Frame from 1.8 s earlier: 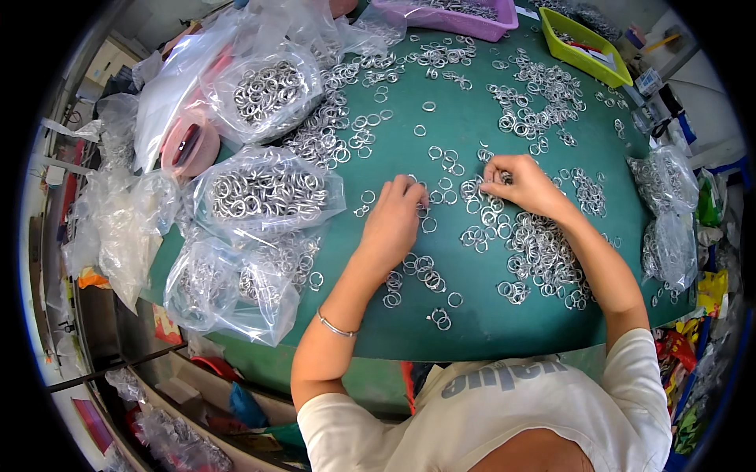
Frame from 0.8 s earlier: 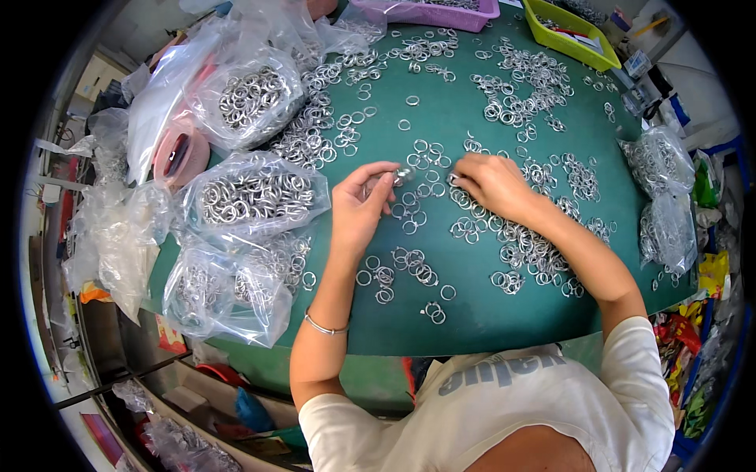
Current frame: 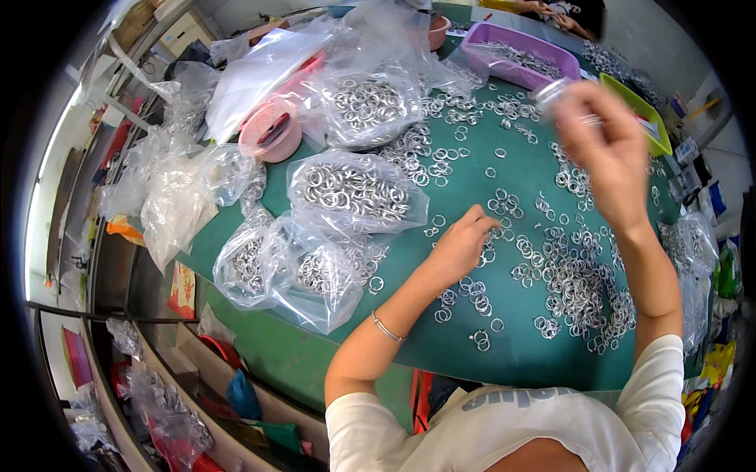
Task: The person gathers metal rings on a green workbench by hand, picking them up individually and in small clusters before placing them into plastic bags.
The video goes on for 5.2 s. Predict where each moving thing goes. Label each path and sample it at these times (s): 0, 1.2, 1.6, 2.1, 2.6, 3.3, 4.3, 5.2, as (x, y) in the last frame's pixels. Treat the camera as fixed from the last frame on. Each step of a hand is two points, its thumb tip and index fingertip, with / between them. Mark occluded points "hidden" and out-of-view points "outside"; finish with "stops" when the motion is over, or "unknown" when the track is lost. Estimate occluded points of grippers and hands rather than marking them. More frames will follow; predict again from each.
clear plastic bag of thick metal rings: (357, 191) (351, 182) (320, 163) (327, 166) (323, 174) stops
small bunch of silver rings: hidden hidden hidden hidden hidden (606, 302) (603, 320) hidden
small cluster of silver rings: hidden hidden hidden hidden hidden (527, 286) (505, 312) (485, 286)
left hand: (488, 234)/(499, 227) (348, 201)/(378, 215) (274, 162)/(306, 174) (276, 183)/(312, 195) (491, 274)/(488, 230) (528, 285)/(532, 273) (512, 310)/(514, 283) (494, 292)/(500, 269)
right hand: (572, 126)/(566, 120) (397, 174)/(413, 181) (356, 123)/(368, 134) (366, 132)/(385, 152) (602, 266)/(591, 263) (599, 302)/(599, 295) (601, 295)/(592, 308) (556, 288)/(557, 284)

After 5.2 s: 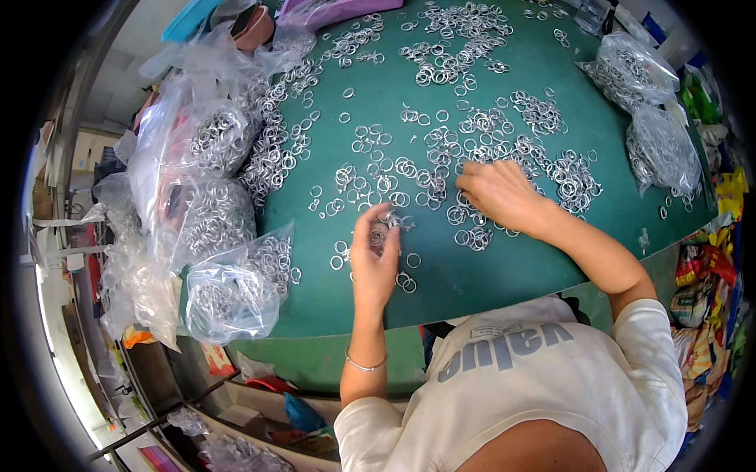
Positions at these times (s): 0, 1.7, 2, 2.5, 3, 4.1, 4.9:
small bunch of silver rings: hidden (458, 222) (475, 224) (445, 227) (161, 88) hidden hidden
left hand: (396, 230)/(388, 206) (418, 223)/(421, 203) (426, 264)/(411, 237) (419, 247)/(395, 225) (384, 263)/(375, 251) (439, 200)/(440, 174) (409, 208)/(426, 187)
right hand: (473, 190)/(472, 185) (444, 192)/(442, 211) (451, 215)/(445, 221) (425, 199)/(425, 214) (142, 107)/(156, 87) (505, 257)/(499, 208) (499, 200)/(500, 170)

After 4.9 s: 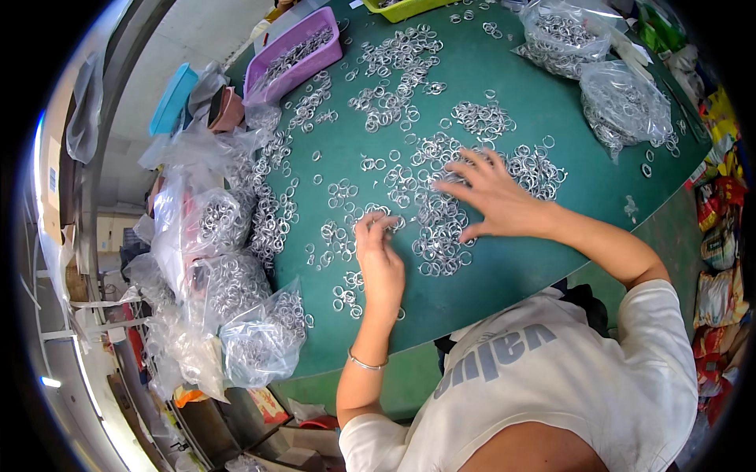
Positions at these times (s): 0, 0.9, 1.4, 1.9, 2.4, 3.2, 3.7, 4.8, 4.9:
small bunch of silver rings: hidden hidden hidden (486, 175) (497, 199) hidden hidden hidden hidden
handful of silver rings: hidden hidden hidden hidden hidden hidden hidden (404, 55) (392, 87)
left hand: (384, 246)/(393, 224) (435, 233)/(429, 209) (429, 227)/(422, 217) (419, 198)/(424, 198) (439, 218)/(431, 204) outside outside (213, 404)/(200, 397) (213, 403)/(205, 404)
right hand: (466, 216)/(456, 189) (486, 201)/(482, 193) (479, 208)/(478, 200) (484, 170)/(471, 170) (477, 216)/(478, 209) (492, 116)/(473, 104) (463, 163)/(443, 167) (421, 49)/(413, 48) (410, 72)/(396, 74)

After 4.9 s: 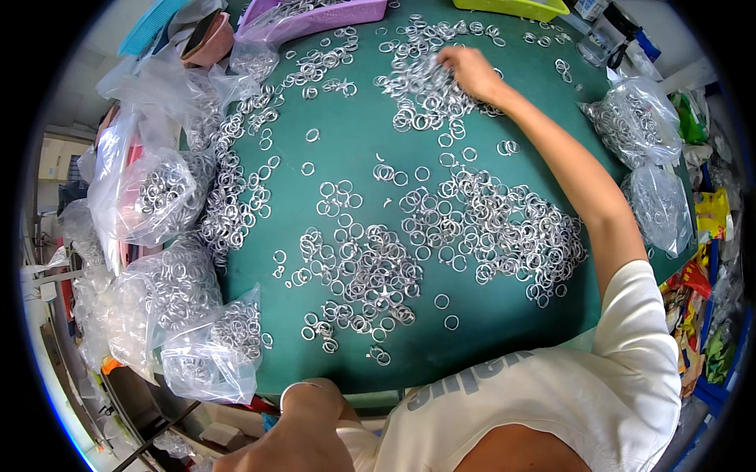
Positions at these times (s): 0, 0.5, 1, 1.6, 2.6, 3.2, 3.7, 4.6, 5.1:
small bunch of silver rings: hidden hidden hidden hidden (452, 196) hidden hidden (464, 226) (445, 224)
left hand: outside (356, 196)/(368, 163) (391, 238)/(425, 221) (414, 292)/(448, 267) (409, 259)/(405, 247) (387, 255)/(376, 238) (389, 276)/(378, 254) (353, 261)/(352, 252) (344, 264)/(332, 240)
right hand: (458, 68)/(439, 63) (449, 207)/(437, 220) (455, 188)/(428, 196) (515, 252)/(491, 237) (454, 193)/(453, 185) (415, 236)/(413, 219) (419, 240)/(417, 227) (455, 184)/(450, 206) (446, 172)/(418, 200)

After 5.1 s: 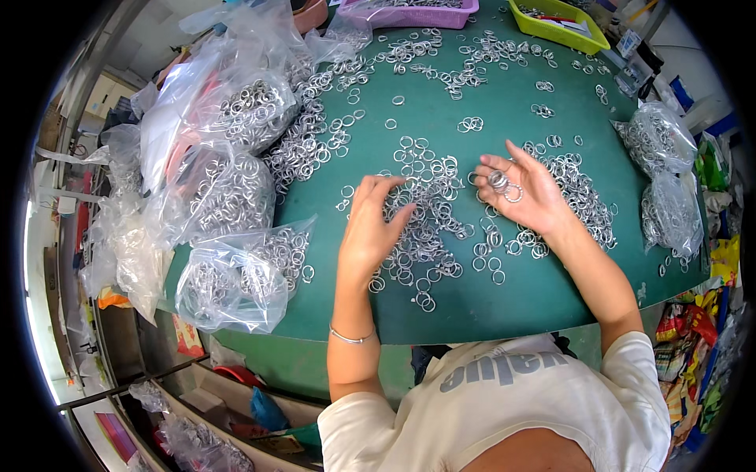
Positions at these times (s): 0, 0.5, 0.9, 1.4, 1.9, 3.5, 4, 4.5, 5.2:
small bunch of silver rings: (503, 185) (481, 211) (475, 217) (486, 222) (487, 219) (504, 171) (528, 173) (553, 176) (542, 181)
few silver rings: hidden hidden (457, 205) (408, 204) (424, 207) (445, 216) hidden hidden hidden
left hand: (411, 207)/(406, 181) (451, 211)/(454, 191) (457, 219)/(455, 205) (397, 195)/(409, 206) (397, 176)/(425, 182) (454, 226)/(452, 219) (459, 214)/(463, 193) (476, 218)/(481, 201) (469, 217)/(479, 206)
right hand: (508, 144)/(484, 162) (490, 166)/(453, 178) (484, 175)/(446, 192) (477, 187)/(453, 195) (477, 186)/(458, 190) (489, 173)/(496, 172) (488, 193)/(487, 187) (546, 151)/(532, 154) (529, 182)/(532, 170)

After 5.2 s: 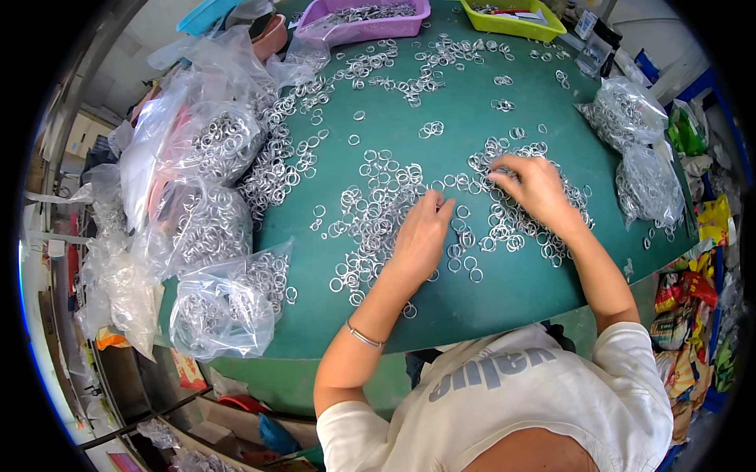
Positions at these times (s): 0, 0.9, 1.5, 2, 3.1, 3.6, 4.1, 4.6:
small bunch of silver rings: (508, 175) (475, 178) (448, 182) hidden hidden hidden hidden hidden
silver star charm: hidden hidden hidden (412, 242) (409, 231) (680, 175) hidden hidden
left hand: (440, 221)/(448, 209) (493, 265)/(504, 273) (500, 285)/(515, 286) (505, 313)/(514, 302) (496, 319)/(507, 305) (465, 289)/(480, 276) (477, 252)/(486, 231) (526, 206)/(528, 187)
right hand: (494, 178)/(496, 166) (444, 193)/(443, 186) (445, 157)/(417, 160) (441, 225)/(441, 218) (414, 242)/(411, 227) (674, 172)/(672, 174) (685, 161)/(680, 160) (583, 198)/(584, 196)

